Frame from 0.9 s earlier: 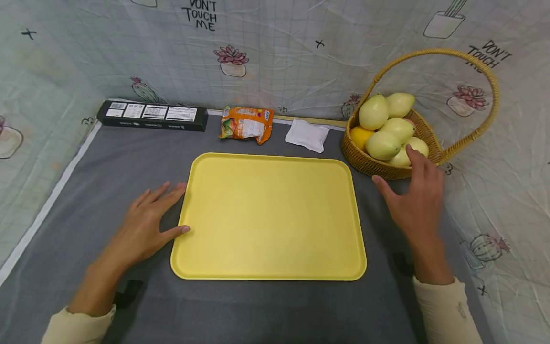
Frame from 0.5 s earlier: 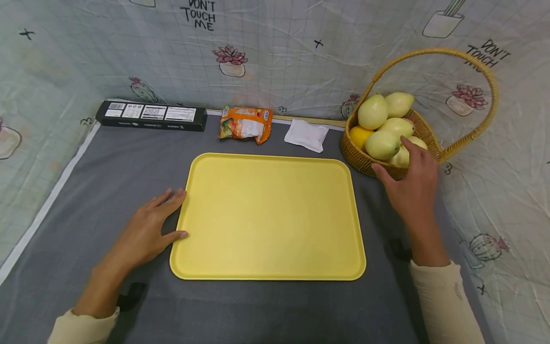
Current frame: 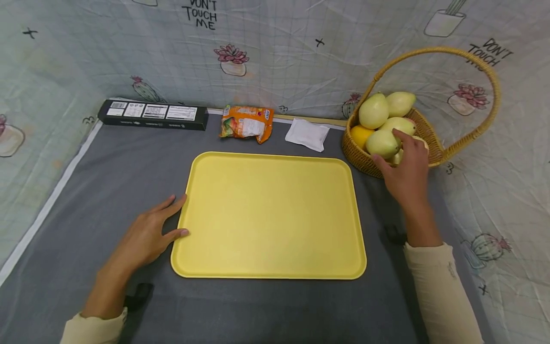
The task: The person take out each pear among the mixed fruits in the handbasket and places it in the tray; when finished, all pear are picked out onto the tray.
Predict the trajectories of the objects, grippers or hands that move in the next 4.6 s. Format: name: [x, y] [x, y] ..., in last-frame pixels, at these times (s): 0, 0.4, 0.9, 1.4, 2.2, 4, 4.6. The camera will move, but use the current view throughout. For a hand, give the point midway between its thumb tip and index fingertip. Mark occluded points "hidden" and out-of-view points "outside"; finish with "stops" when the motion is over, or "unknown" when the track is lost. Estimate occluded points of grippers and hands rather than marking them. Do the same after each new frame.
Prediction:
pale green pear: [382, 144] [382, 144] [385, 143] [370, 148] [338, 171] [346, 171] [346, 171]
right hand: [384, 142] [383, 139] [385, 138] [369, 147] [335, 171] [361, 152] [377, 114]

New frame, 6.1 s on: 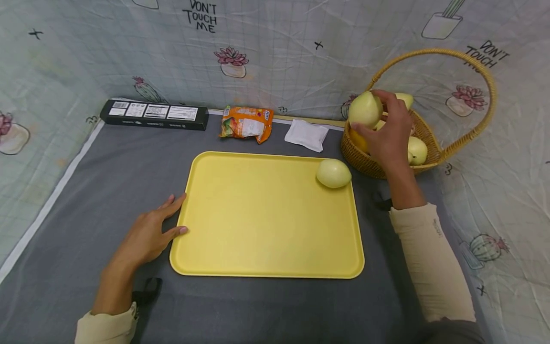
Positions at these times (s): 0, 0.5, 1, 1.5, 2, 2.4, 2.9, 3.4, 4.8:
pale green pear: [364, 110] [332, 124] [306, 148] [298, 164] [297, 167] [297, 168] [288, 176] [290, 177] [304, 164]
right hand: [361, 106] [329, 122] [302, 148] [292, 164] [291, 166] [295, 167] [294, 171] [289, 176] [335, 144]

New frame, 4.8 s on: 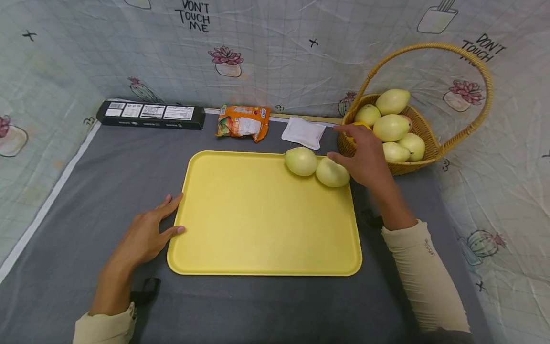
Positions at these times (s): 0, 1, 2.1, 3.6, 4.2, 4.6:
pale green pear: [392, 127] [391, 128] [363, 118] [263, 151] [257, 159] [256, 159]
right hand: [331, 142] [391, 120] [361, 114] [260, 153] [253, 158] [253, 158]

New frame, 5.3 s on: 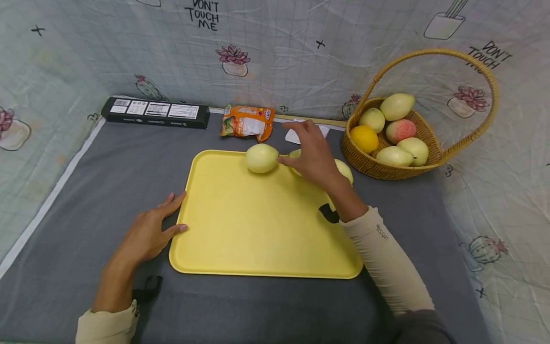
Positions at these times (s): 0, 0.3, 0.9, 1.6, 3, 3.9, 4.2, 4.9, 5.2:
pale green pear: [394, 157] [394, 157] [394, 156] [393, 155] [392, 143] [333, 144] [312, 142] [254, 145] [236, 149]
right hand: [278, 142] [306, 128] [363, 127] [396, 150] [390, 132] [327, 138] [303, 137] [245, 142] [226, 147]

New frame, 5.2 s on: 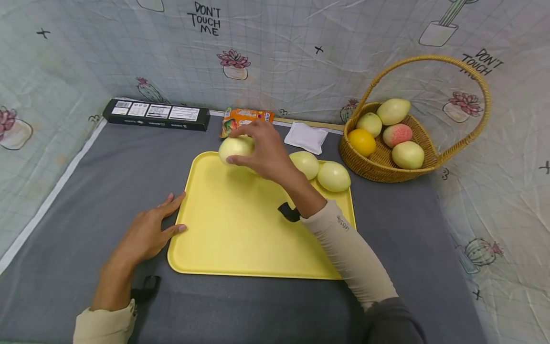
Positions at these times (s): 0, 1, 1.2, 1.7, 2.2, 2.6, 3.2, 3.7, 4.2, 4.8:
pale green pear: [235, 150] [208, 164] [209, 161] [214, 161] stops
right hand: [226, 148] [198, 161] [200, 159] [206, 160] [214, 153] [246, 130] [309, 120] [365, 128] [396, 137] [396, 147]

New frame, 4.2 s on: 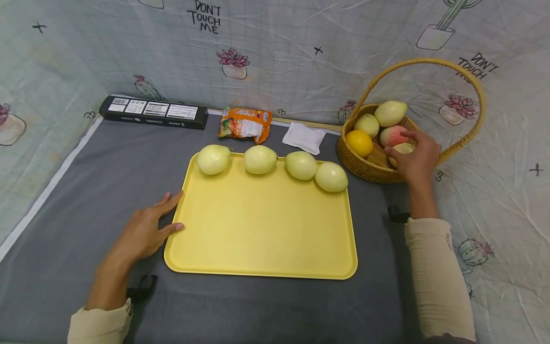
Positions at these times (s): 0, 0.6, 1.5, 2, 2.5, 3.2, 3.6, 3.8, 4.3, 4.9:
pale green pear: [402, 153] [399, 153] [397, 148] [392, 138] [373, 147] [334, 194] [330, 212] [334, 213] stops
right hand: [394, 138] [393, 148] [393, 140] [387, 131] [369, 144] [329, 196] [324, 214] [327, 215] [329, 212] [365, 142]

